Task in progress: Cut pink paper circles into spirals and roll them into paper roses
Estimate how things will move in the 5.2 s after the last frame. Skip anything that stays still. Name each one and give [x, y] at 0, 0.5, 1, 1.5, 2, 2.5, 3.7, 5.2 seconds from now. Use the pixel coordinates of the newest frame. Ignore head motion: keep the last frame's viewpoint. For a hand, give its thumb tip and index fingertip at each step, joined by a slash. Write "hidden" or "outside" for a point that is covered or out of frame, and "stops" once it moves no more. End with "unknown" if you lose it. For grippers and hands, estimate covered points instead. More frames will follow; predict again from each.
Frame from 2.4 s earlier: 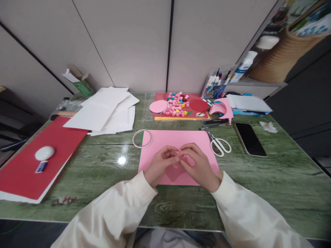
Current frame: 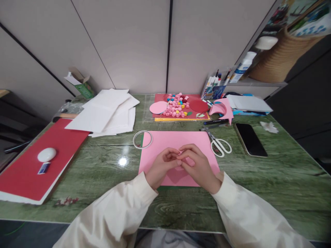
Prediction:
right hand: [180, 160]/[179, 161] [181, 161]/[177, 159] [182, 161]/[176, 159] [181, 161]/[181, 163] [181, 161]/[176, 159] [181, 159]/[179, 160] [182, 159]/[173, 156] [182, 160]/[174, 157]

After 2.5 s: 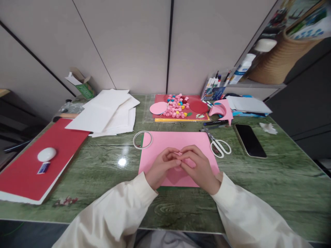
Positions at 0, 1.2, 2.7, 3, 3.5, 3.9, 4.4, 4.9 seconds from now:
right hand: [180, 160]/[179, 161] [182, 160]/[173, 156] [182, 160]/[174, 157] [180, 161]/[179, 162] [180, 161]/[173, 158] [181, 160]/[172, 157] [180, 161]/[178, 163] [182, 160]/[171, 155]

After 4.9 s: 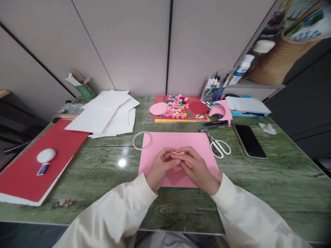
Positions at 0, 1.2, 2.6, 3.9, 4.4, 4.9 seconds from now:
right hand: [181, 161]/[171, 156] [181, 161]/[172, 157] [180, 160]/[176, 160] [181, 160]/[177, 161] [182, 161]/[177, 158] [182, 161]/[180, 161]

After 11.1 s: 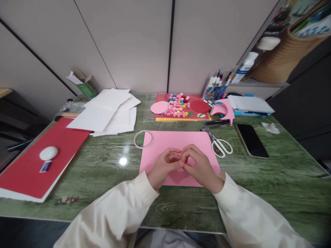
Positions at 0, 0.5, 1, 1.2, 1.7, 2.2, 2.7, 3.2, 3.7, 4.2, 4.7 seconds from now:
right hand: [182, 161]/[184, 163] [181, 160]/[177, 158] [182, 159]/[178, 159] [182, 160]/[182, 163] [181, 161]/[175, 158] [182, 158]/[180, 158] [180, 160]/[182, 162] [181, 160]/[175, 158] [181, 160]/[184, 163] [182, 160]/[177, 158] [183, 159]/[182, 161]

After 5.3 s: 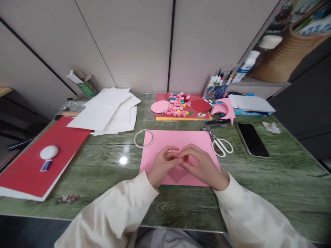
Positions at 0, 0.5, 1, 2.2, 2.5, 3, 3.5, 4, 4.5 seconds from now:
pink paper spiral: [180, 160] [184, 154] [184, 159] [183, 159] [176, 158] [175, 158] [173, 158] [175, 158] [178, 162]
left hand: [184, 160]/[178, 151] [157, 141]/[178, 139] [181, 158]/[185, 149] [183, 158]/[187, 156] [175, 149]/[179, 151] [174, 151]/[178, 153] [171, 149]/[173, 150] [172, 147]/[174, 152] [182, 158]/[186, 161]
right hand: [182, 161]/[180, 160] [188, 152]/[183, 148] [184, 157]/[187, 158] [184, 159]/[182, 157] [187, 157]/[184, 151] [176, 165]/[169, 164] [175, 173]/[168, 174] [185, 160]/[184, 158] [183, 159]/[184, 155]

